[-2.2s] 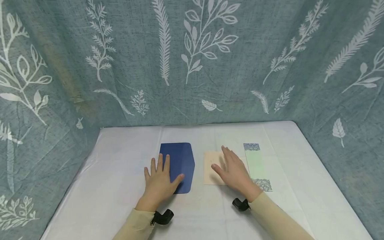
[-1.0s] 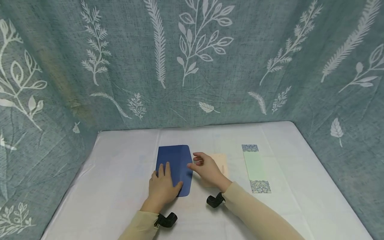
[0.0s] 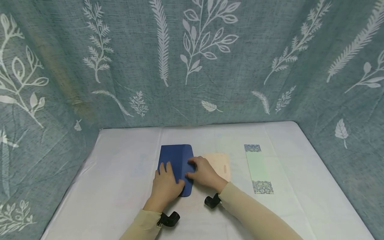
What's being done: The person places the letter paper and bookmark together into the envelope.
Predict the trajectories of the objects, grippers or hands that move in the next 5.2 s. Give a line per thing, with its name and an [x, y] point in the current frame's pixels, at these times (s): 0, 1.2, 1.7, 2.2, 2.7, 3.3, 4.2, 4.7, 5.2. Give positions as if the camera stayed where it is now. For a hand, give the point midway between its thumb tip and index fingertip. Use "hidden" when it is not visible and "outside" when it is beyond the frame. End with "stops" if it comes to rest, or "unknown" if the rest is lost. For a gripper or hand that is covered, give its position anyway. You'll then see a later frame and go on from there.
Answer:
left hand: [168, 169] [165, 171] [168, 172] [166, 172] [165, 172] [168, 173] [166, 176] [167, 177] [165, 180]
right hand: [180, 165] [173, 167] [177, 164] [178, 165] [175, 165] [174, 162] [175, 163] [200, 153] [213, 158]

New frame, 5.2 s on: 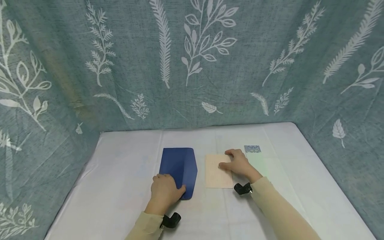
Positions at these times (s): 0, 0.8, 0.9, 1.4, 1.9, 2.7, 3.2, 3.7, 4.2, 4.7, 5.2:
cream letter paper: [219, 171] [218, 171] [217, 171] [218, 171] [219, 171] [210, 163] [198, 168] [194, 167] [191, 167] [189, 170] [187, 169]
right hand: [214, 157] [214, 159] [213, 159] [213, 159] [221, 153] [214, 147] [203, 151] [196, 157] [191, 159] [188, 162] [185, 163]

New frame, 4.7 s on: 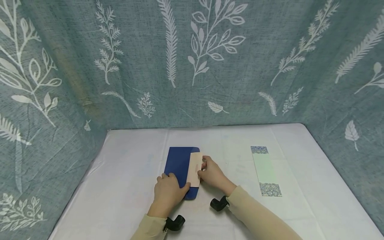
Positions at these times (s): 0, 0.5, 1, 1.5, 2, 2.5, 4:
right hand: [193, 162] [190, 163] [188, 163] [186, 163] [185, 163] [199, 159] [254, 152]

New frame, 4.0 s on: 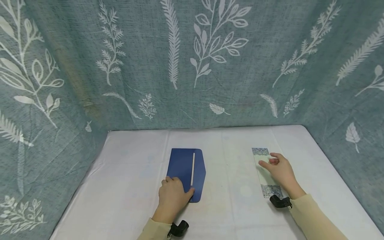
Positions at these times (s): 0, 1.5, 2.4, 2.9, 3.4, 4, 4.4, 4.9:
pale green bookmark with patterned ends: [265, 172] [265, 174] [266, 173] [258, 167] [237, 164] [219, 157] [213, 159] [207, 164]
right hand: [255, 155] [257, 164] [261, 161] [253, 155] [237, 154] [220, 151] [214, 154] [208, 157]

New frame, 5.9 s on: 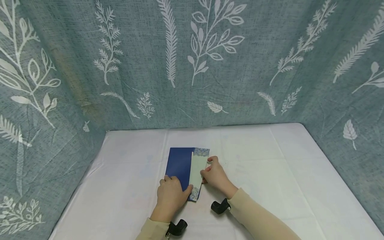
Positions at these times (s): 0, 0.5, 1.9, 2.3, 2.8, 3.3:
right hand: [197, 163] [195, 162] [185, 161] stops

